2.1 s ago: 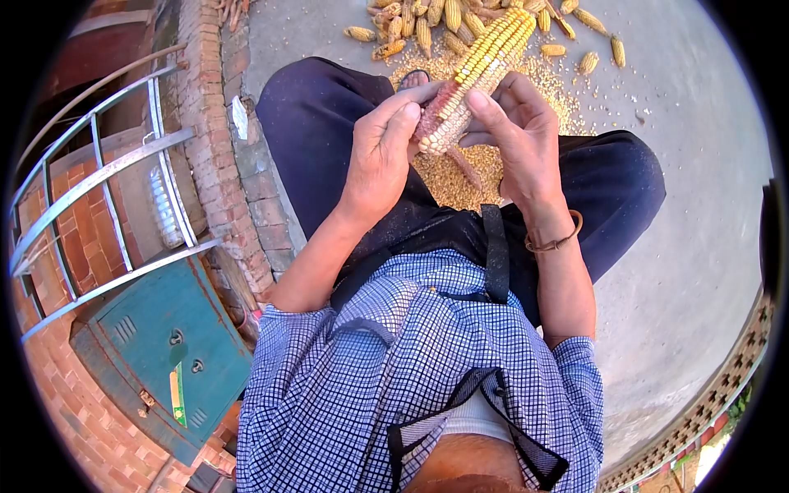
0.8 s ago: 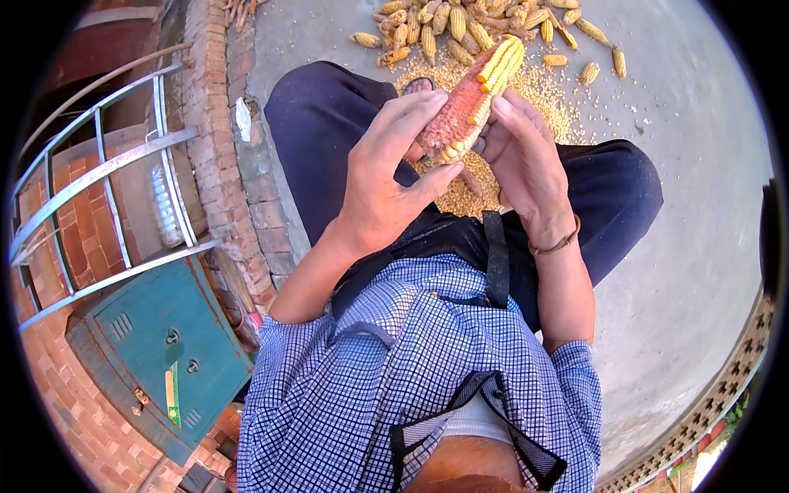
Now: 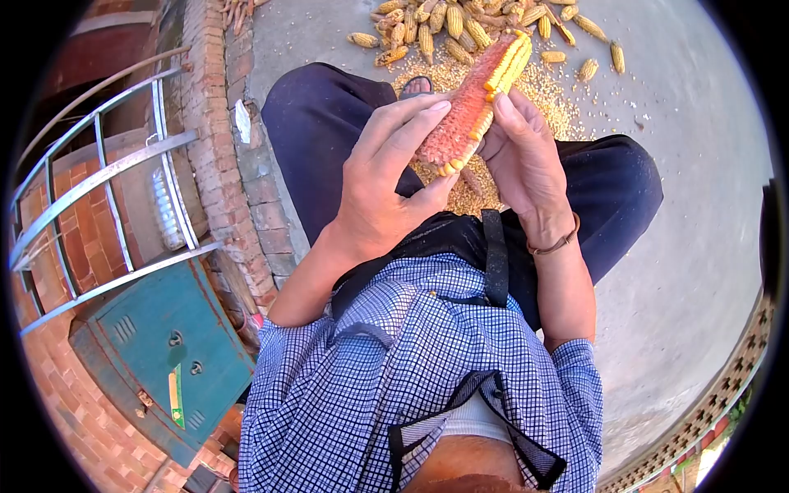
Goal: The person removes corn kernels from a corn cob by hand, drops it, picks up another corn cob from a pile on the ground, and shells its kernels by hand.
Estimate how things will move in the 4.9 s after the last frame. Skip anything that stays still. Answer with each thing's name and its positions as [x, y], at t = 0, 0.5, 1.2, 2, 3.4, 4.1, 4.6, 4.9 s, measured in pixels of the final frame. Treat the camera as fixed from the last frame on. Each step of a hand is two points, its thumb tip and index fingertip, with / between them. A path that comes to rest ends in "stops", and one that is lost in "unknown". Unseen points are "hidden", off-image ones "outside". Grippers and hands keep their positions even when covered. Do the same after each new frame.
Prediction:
partly shelled corn cob: [476, 102] [482, 99] [486, 101] [460, 110] [445, 121] [445, 125] stops
left hand: [446, 174]/[447, 105] [435, 143]/[434, 103] [437, 136]/[446, 113] [443, 116]/[450, 78] [420, 113]/[434, 81] [371, 79]/[427, 76] [333, 81]/[404, 57] [347, 76]/[408, 62]
right hand: [506, 96]/[471, 82] [481, 102]/[470, 82] [470, 104]/[473, 93] [469, 118]/[454, 84] [436, 141]/[432, 106] [460, 136]/[432, 103] [469, 130]/[427, 110] [468, 129]/[429, 103]

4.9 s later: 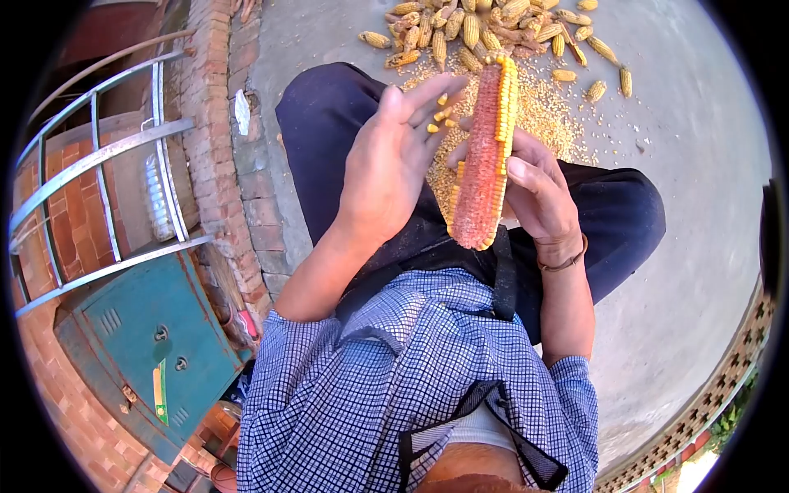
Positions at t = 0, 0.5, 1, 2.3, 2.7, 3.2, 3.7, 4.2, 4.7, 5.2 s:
partly shelled corn cob: [487, 153] [473, 143] stops
left hand: [388, 86]/[450, 78] [448, 91]/[480, 87] [467, 98]/[500, 98] [467, 105]/[498, 100] [470, 110]/[493, 95] [436, 88]/[488, 84] [462, 126]/[477, 99] [453, 122]/[474, 97] [458, 132]/[469, 94] [453, 129]/[470, 99]
right hand: [511, 162]/[464, 124] [471, 171]/[462, 138] [459, 187]/[466, 153] [468, 172]/[464, 136] [468, 167]/[470, 123] [477, 163]/[470, 131] [464, 166]/[466, 123] [477, 156]/[470, 127] [474, 160]/[471, 126] [470, 169]/[472, 130]

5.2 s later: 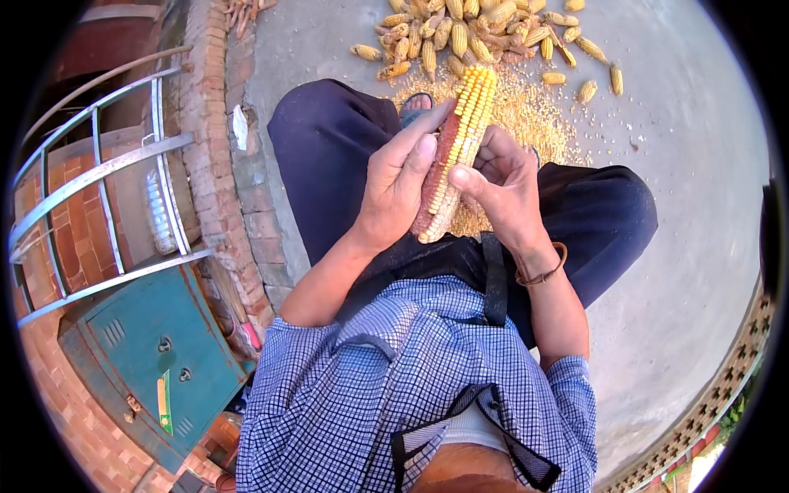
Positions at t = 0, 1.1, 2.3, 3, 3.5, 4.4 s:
partly shelled corn cob: [456, 152] [453, 149] [470, 151] [483, 160] [485, 158] [488, 156]
left hand: [431, 138]/[448, 108] [462, 142]/[442, 75] [454, 92]/[474, 60] [468, 102]/[499, 69] [474, 106]/[496, 67] [472, 105]/[475, 49]
right hand: [448, 176]/[450, 138] [432, 199]/[438, 136] [459, 182]/[464, 111] [463, 196]/[474, 117] [469, 193]/[479, 113] [489, 174]/[496, 102]

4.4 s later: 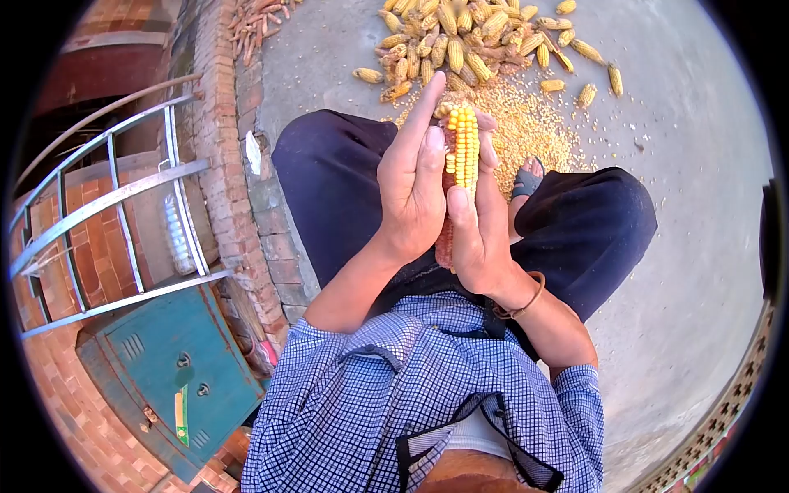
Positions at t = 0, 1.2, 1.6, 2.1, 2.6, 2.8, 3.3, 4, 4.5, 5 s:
partly shelled corn cob: [460, 176] [464, 164] [468, 166] [452, 166] [449, 162] [453, 163] [458, 165] [451, 162] [453, 161] [474, 157]
left hand: [437, 130]/[440, 74] [435, 100]/[467, 84] [439, 111]/[468, 88] [423, 91]/[440, 57] [429, 101]/[433, 56] [428, 105]/[433, 55] [428, 105]/[437, 55] [414, 93]/[445, 60] [414, 92]/[454, 60] [410, 111]/[450, 76]
right hand: [459, 193]/[469, 122] [458, 180]/[474, 125] [453, 188]/[485, 124] [478, 174]/[457, 132] [465, 177]/[439, 150] [462, 183]/[440, 164] [464, 187]/[451, 163] [450, 195]/[459, 150] [447, 199]/[463, 147] [489, 178]/[480, 126]

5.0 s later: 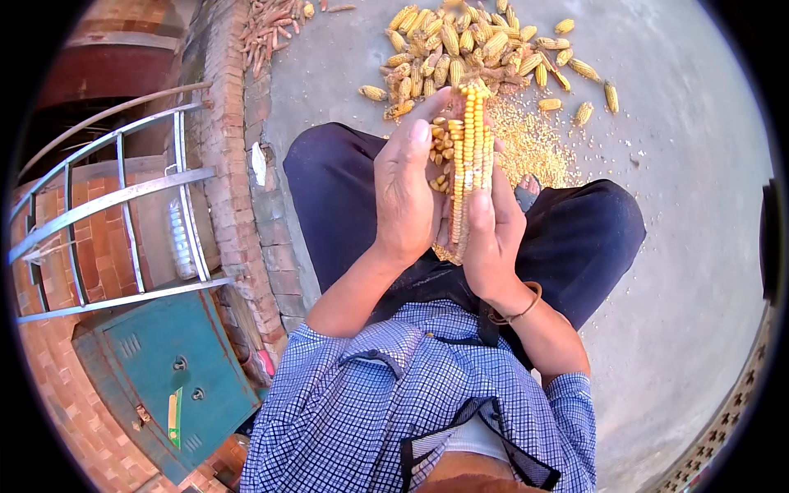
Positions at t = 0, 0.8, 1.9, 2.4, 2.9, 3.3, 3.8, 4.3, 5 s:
partly shelled corn cob: [470, 166] [458, 165] [466, 163] [472, 161] [468, 159] [454, 156] [468, 162] [462, 155] [452, 152]
left hand: [414, 125]/[450, 95] [441, 126]/[458, 103] [443, 140]/[472, 125] [410, 122]/[461, 107] [385, 118]/[449, 106] [419, 122]/[454, 113] [443, 140]/[446, 110] [434, 136]/[441, 112] [442, 155]/[452, 121]
right hand: [482, 184]/[476, 140] [475, 171]/[464, 135] [479, 167]/[474, 133] [501, 157]/[457, 159] [494, 157]/[454, 151] [477, 156]/[459, 138] [502, 152]/[437, 159] [496, 153]/[436, 161] [472, 169]/[461, 131]

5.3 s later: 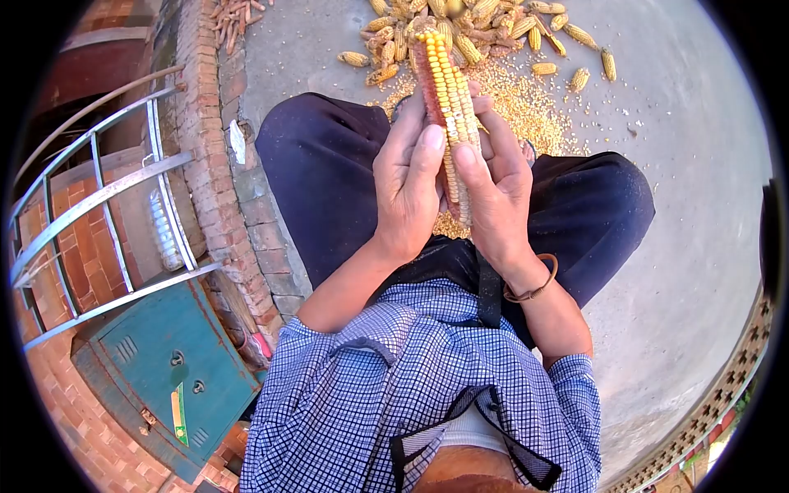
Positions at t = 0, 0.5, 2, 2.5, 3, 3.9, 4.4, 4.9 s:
partly shelled corn cob: [451, 121] [453, 125] [493, 118] [486, 124] [460, 124] [453, 130] [455, 130] [448, 132]
left hand: [431, 115]/[454, 80] [423, 113]/[465, 88] [366, 94]/[411, 62] [365, 101]/[391, 63] [404, 100]/[422, 66] [425, 96]/[463, 79] [408, 83]/[467, 79] [399, 77]/[450, 70]
right hand: [459, 144]/[467, 94] [449, 142]/[467, 99] [530, 114]/[455, 105] [525, 118]/[445, 113] [480, 137]/[452, 123] [443, 170]/[465, 125] [445, 169]/[467, 121] [433, 177]/[464, 126]

